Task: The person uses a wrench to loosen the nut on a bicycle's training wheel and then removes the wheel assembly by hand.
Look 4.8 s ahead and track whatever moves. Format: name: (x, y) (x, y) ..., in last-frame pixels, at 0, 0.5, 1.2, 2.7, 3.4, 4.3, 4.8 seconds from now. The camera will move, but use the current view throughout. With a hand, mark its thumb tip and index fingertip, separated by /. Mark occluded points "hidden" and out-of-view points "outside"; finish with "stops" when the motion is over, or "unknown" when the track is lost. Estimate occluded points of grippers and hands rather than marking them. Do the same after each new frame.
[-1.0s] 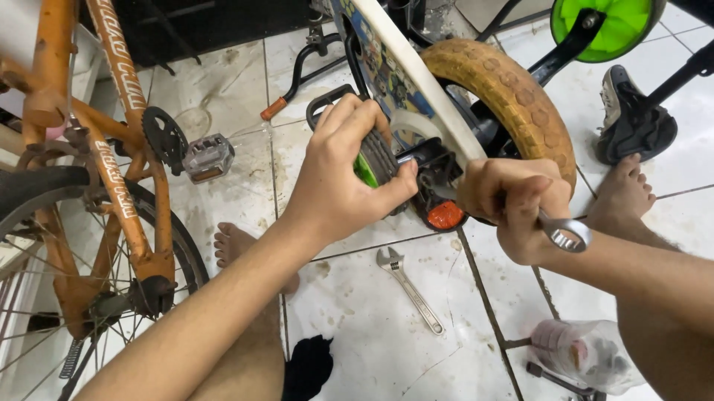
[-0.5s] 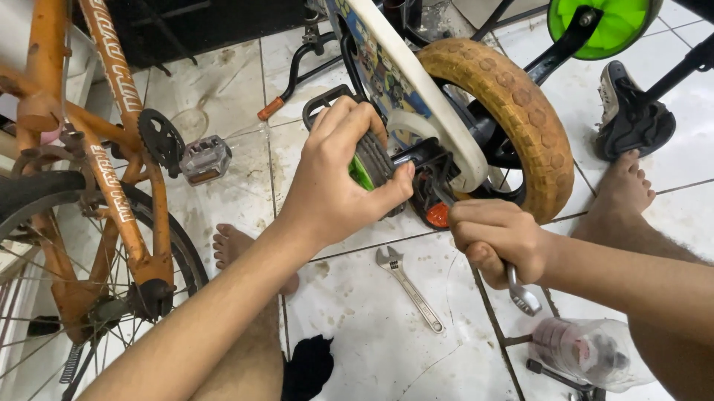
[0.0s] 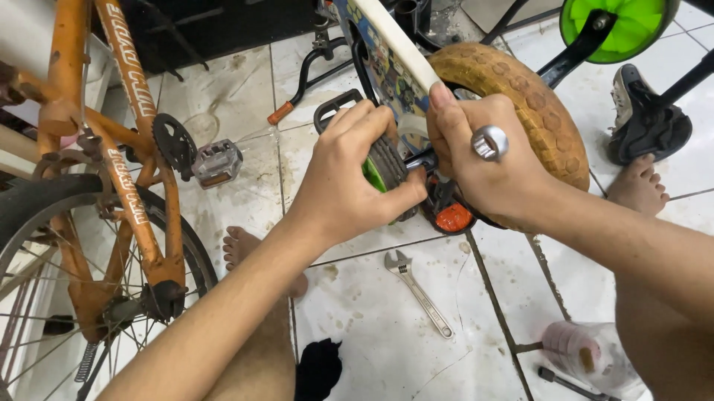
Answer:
silver offset ring wrench: (480, 149) (547, 271) (547, 246) (487, 237) (564, 203) (562, 248) (558, 230)
left hand: (416, 175)/(390, 155) (415, 166)/(383, 153) (411, 162)/(383, 150) (431, 181)/(402, 157) (440, 193)/(414, 146) (439, 184)/(410, 126) (445, 179)/(409, 125)
right hand: (441, 96)/(453, 166) (541, 276)/(534, 272) (530, 222)/(516, 252) (461, 186)/(461, 232) (557, 165)/(530, 216) (555, 194)/(520, 245) (574, 127)/(528, 215)

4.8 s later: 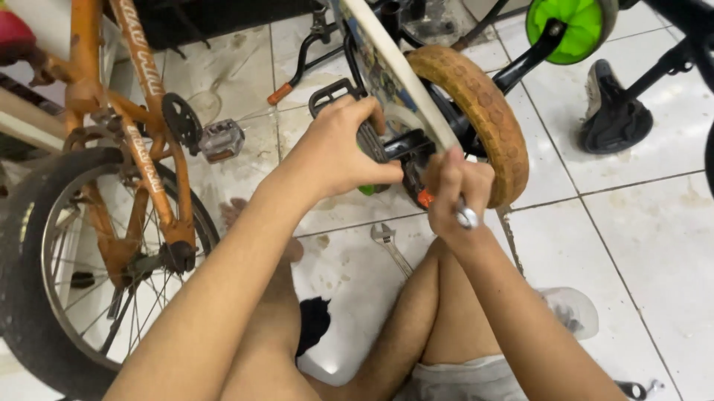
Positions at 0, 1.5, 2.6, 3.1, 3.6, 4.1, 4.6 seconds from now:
silver offset ring wrench: (459, 205) (433, 192) (439, 198) (428, 199) (438, 196) (403, 129) (415, 211)
left hand: (397, 171)/(376, 133) (378, 133)/(343, 96) (366, 137)/(337, 94) (368, 136)/(339, 93) (370, 135)/(341, 94) (378, 126)/(346, 98) (376, 127)/(345, 100)
right hand: (465, 143)/(446, 196) (468, 189)/(430, 204) (474, 200)/(437, 214) (461, 201)/(427, 214) (460, 184)/(435, 207) (396, 78)/(392, 138) (444, 225)/(416, 234)

